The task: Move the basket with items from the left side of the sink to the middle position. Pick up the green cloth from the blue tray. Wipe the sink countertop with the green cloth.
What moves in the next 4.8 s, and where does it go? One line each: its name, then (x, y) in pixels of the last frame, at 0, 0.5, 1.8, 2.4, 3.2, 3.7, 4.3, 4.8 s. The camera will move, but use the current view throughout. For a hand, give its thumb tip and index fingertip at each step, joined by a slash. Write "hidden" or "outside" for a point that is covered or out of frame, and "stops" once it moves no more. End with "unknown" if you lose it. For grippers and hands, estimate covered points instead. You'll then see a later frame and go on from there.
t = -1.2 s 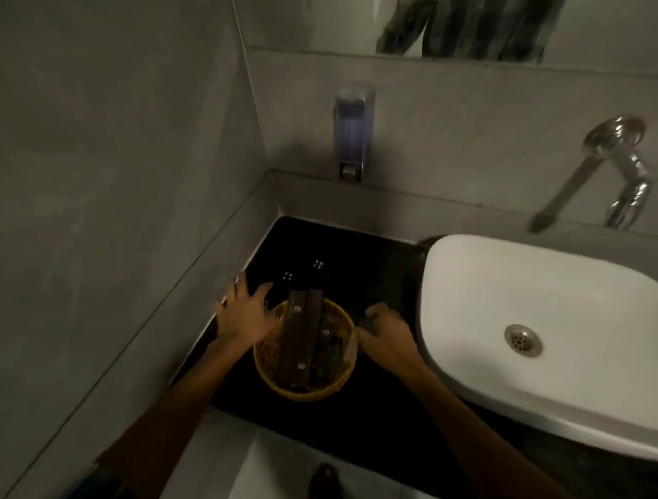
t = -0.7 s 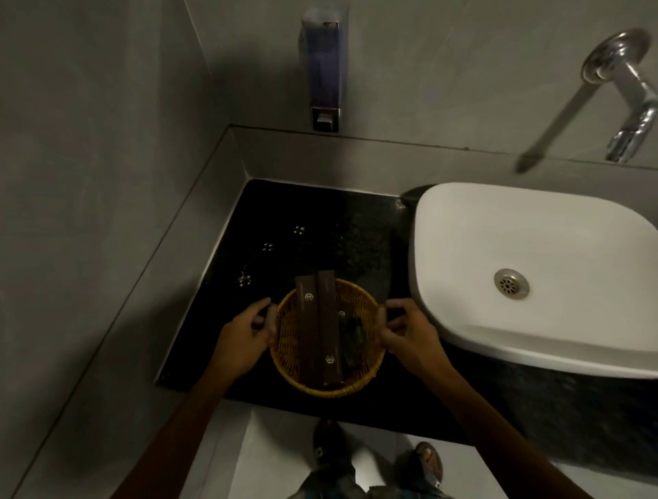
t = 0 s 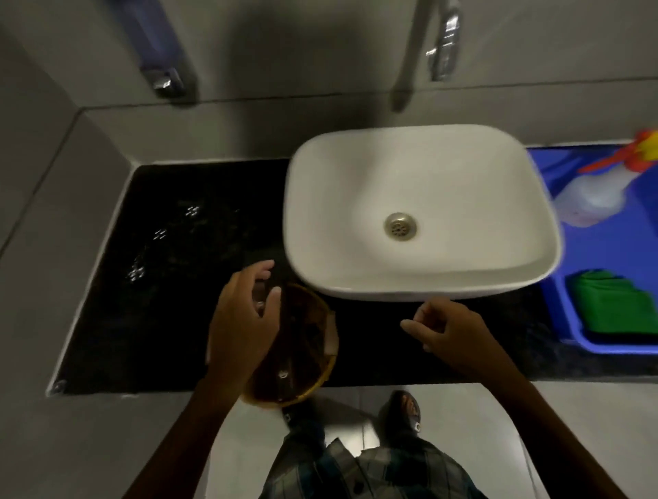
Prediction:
folded green cloth: (614, 305) (619, 295) (94, 307) (116, 265) (189, 223) (115, 239) (164, 200) (188, 238)
left hand: (276, 288)/(271, 262) (630, 327)/(631, 310) (122, 313)/(110, 296) (99, 370)/(84, 349) (138, 285)/(128, 269) (137, 286)/(115, 268) (137, 285)/(114, 268) (161, 264)/(148, 245)
right hand: (403, 328)/(421, 332) (618, 301)/(646, 293) (153, 296)/(140, 273) (118, 282)/(132, 252) (195, 238)/(207, 212) (133, 268)/(129, 244) (164, 226)/(168, 204) (196, 262)/(198, 236)

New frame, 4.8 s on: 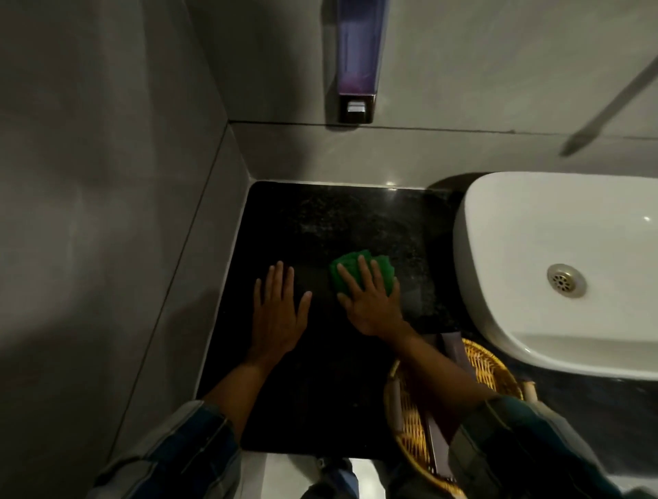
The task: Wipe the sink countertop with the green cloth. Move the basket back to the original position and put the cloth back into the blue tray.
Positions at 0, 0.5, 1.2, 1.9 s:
round wicker basket with toiletries: (452, 414) (452, 414) (428, 401) (355, 349)
folded green cloth: (362, 274) (349, 241) (353, 250) (357, 243)
left hand: (308, 295)/(288, 270) (308, 294)/(289, 271) (369, 377)/(371, 343) (347, 237)/(333, 234)
right hand: (343, 295)/(343, 266) (340, 253)/(348, 226) (480, 390)/(484, 372) (435, 327)/(441, 295)

